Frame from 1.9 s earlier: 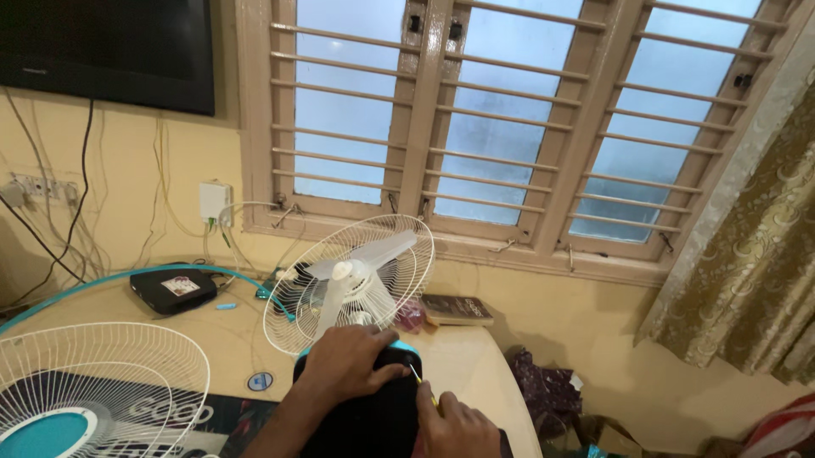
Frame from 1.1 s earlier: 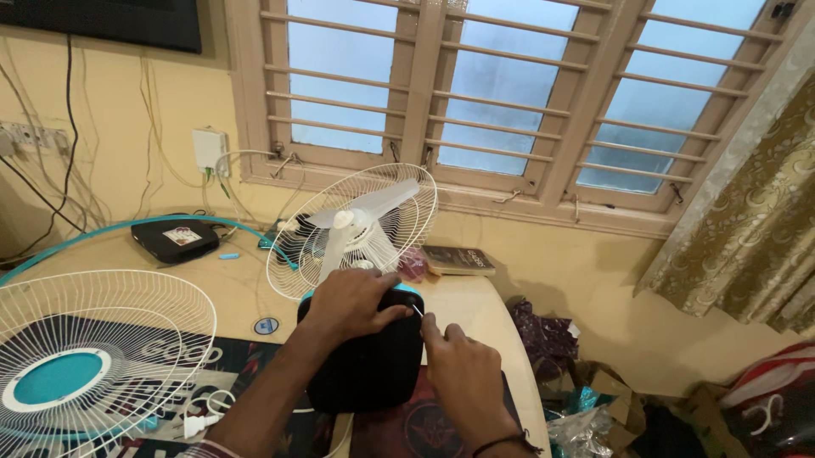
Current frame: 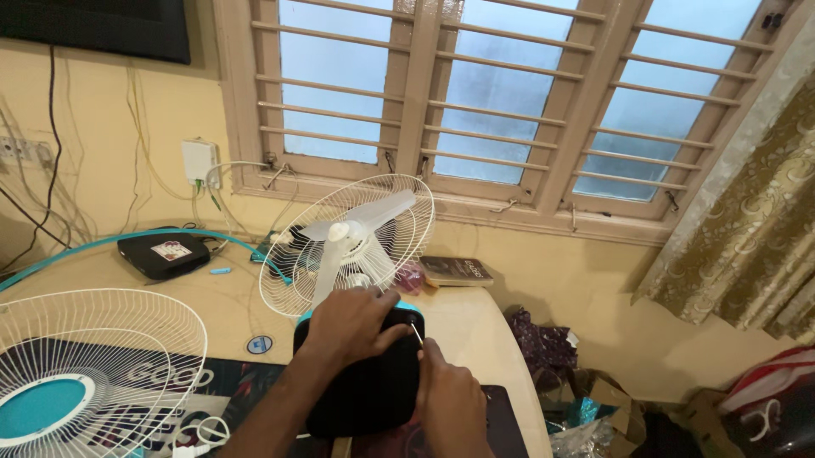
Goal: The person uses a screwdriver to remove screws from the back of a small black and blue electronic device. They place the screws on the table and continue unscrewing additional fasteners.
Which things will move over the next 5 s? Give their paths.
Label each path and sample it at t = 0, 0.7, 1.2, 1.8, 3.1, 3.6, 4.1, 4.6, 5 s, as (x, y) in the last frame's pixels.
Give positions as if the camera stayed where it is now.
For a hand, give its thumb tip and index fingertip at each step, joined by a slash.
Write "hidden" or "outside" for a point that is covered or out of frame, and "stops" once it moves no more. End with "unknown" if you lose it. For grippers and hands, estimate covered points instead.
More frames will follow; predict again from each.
yellow-handled screwdriver: (423, 345) (419, 359) (418, 361) (442, 360) (423, 338) (427, 346) (422, 355) (424, 365) (423, 356)
right hand: (421, 355)/(426, 348) (431, 358)/(410, 356) (430, 358)/(407, 356) (436, 366)/(437, 348) (438, 371)/(426, 327) (430, 347)/(429, 338) (436, 356)/(415, 355) (429, 375)/(434, 372) (434, 373)/(439, 360)

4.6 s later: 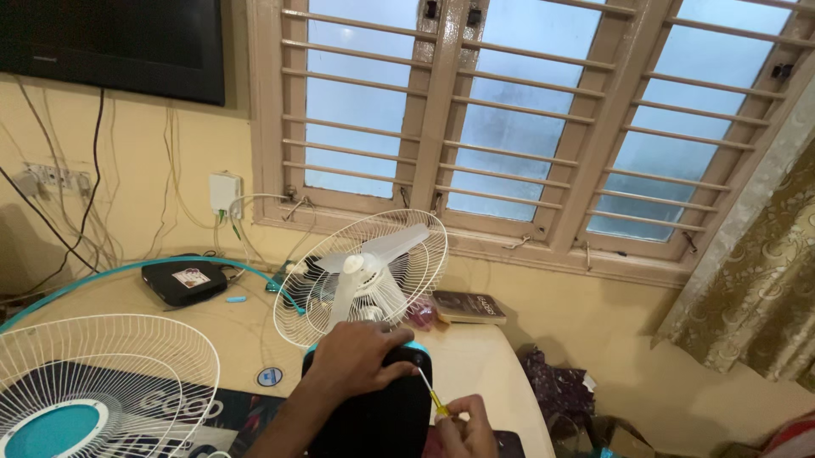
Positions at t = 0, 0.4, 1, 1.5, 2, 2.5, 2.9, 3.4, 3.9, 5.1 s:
yellow-handled screwdriver: (437, 402) (436, 392) (437, 390) (436, 380) (435, 383) (442, 382) (438, 395) (457, 391) (438, 384) (433, 378)
right hand: (442, 413)/(447, 410) (447, 411)/(452, 398) (444, 408)/(449, 391) (443, 400)/(450, 382) (435, 396)/(444, 390) (454, 388)/(447, 397) (453, 394)/(430, 402) (461, 402)/(456, 387) (446, 410)/(445, 383) (443, 419)/(441, 378)

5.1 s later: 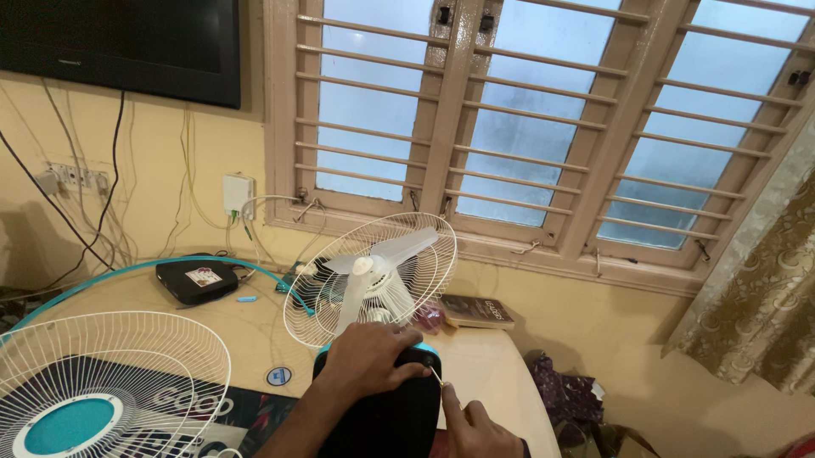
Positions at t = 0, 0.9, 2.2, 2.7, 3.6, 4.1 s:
yellow-handled screwdriver: (441, 382) (446, 383) (476, 397) (490, 412) (498, 434) (482, 433)
left hand: (427, 374)/(413, 344) (429, 373)/(417, 340) (437, 377)/(431, 328) (472, 431)/(471, 417) (475, 445)/(477, 431) (470, 448)/(462, 414)
right hand: (450, 423)/(449, 382) (450, 387)/(449, 379) (478, 415)/(472, 397) (492, 424)/(484, 419) (525, 451)/(526, 422) outside/(511, 446)

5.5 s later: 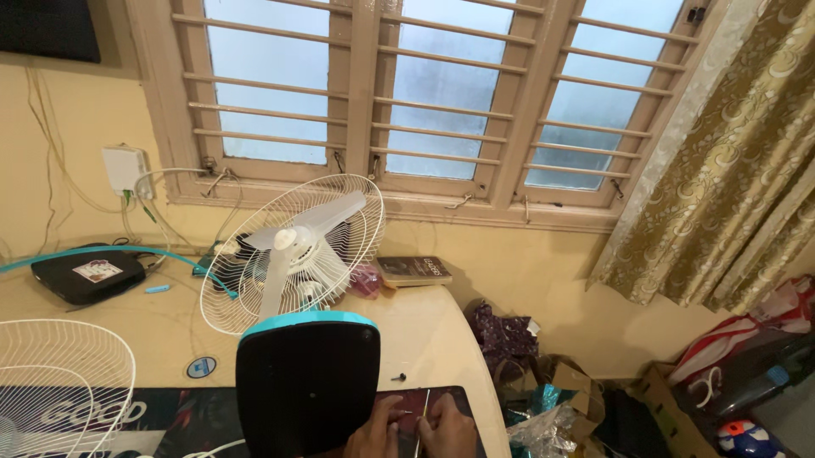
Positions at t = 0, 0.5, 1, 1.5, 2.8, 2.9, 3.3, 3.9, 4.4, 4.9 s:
small black rubber foot: (442, 429) (442, 429) (442, 429) (443, 428) hidden hidden (457, 403) (446, 383) (452, 377) (451, 377)
small metal screw: hidden (419, 379) (419, 379) hidden hidden hidden hidden hidden (425, 390) (436, 388)
left hand: (392, 425)/(397, 395) (389, 419)/(398, 392) (418, 408)/(408, 372) (401, 416)/(401, 404) (411, 393)/(410, 392) (411, 392)/(411, 390) (416, 393)/(418, 387) (419, 377)/(420, 371) (422, 394)/(414, 387) (432, 390)/(421, 390)
right hand: (420, 418)/(436, 415) (431, 414)/(445, 413) (455, 415)/(460, 403) (443, 429)/(449, 410) (450, 411)/(459, 402) (451, 412)/(460, 395) (454, 403)/(460, 388) (449, 385)/(447, 381) (453, 381)/(452, 376) (454, 382)/(454, 378)

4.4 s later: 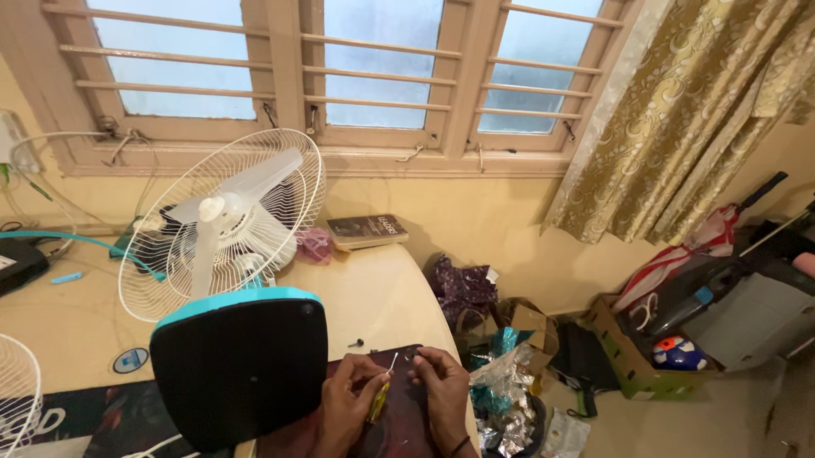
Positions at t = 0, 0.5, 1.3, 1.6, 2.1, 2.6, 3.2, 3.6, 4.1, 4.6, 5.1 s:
small black rubber foot: (416, 356) (415, 356) (410, 360) (407, 363) (405, 361) (405, 364) (399, 363) (398, 366) (397, 366) (395, 368) (389, 369)
small metal screw: (388, 373) (400, 370) (403, 363) (402, 365) (401, 363) (403, 364) (396, 360) (396, 362) (397, 362) hidden hidden
left hand: (385, 377)/(375, 371) (395, 372)/(383, 374) (396, 362)/(385, 364) (397, 364)/(386, 364) (401, 361)/(389, 354) (399, 365)/(394, 360) (397, 366)/(392, 361) (396, 372)/(392, 368) (390, 364)/(390, 357) (388, 363)/(393, 366) (383, 360)/(387, 366)
right hand: (418, 358)/(417, 352) (419, 358)/(419, 353) (413, 363)/(414, 357) (411, 365)/(411, 358) (409, 366)/(408, 360) (408, 369)/(406, 361) (401, 370)/(400, 364) (400, 373)/(396, 364) stops

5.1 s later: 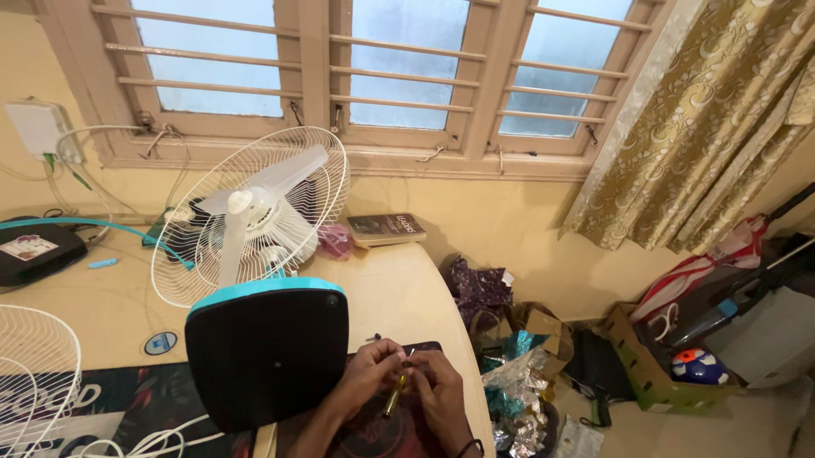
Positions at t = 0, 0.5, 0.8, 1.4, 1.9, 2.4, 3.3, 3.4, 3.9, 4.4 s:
small black rubber foot: (406, 363) (406, 371) (395, 360) (347, 371) (311, 369) (266, 351) (230, 329) (228, 329) (217, 338) (222, 341)
small metal screw: hidden hidden (391, 357) (350, 360) (307, 364) (263, 346) (225, 326) (223, 327) (220, 332) (217, 337)
left hand: (401, 354)/(404, 359) (403, 362)/(406, 368) (384, 363)/(389, 351) (255, 399)/(256, 383) (174, 365)/(112, 332) (246, 354)/(216, 285) (255, 332)/(246, 288) (252, 338)/(244, 286) (242, 337)/(225, 290) (243, 341)/(224, 297)
right hand: (412, 371)/(410, 360) (416, 374)/(414, 363) (407, 373)/(406, 362) (348, 377)/(349, 364) (311, 376)/(309, 366) (266, 358)/(267, 351) (230, 339)/(232, 322) (232, 338)/(233, 321) (218, 347)/(218, 331) (224, 349)/(227, 335)

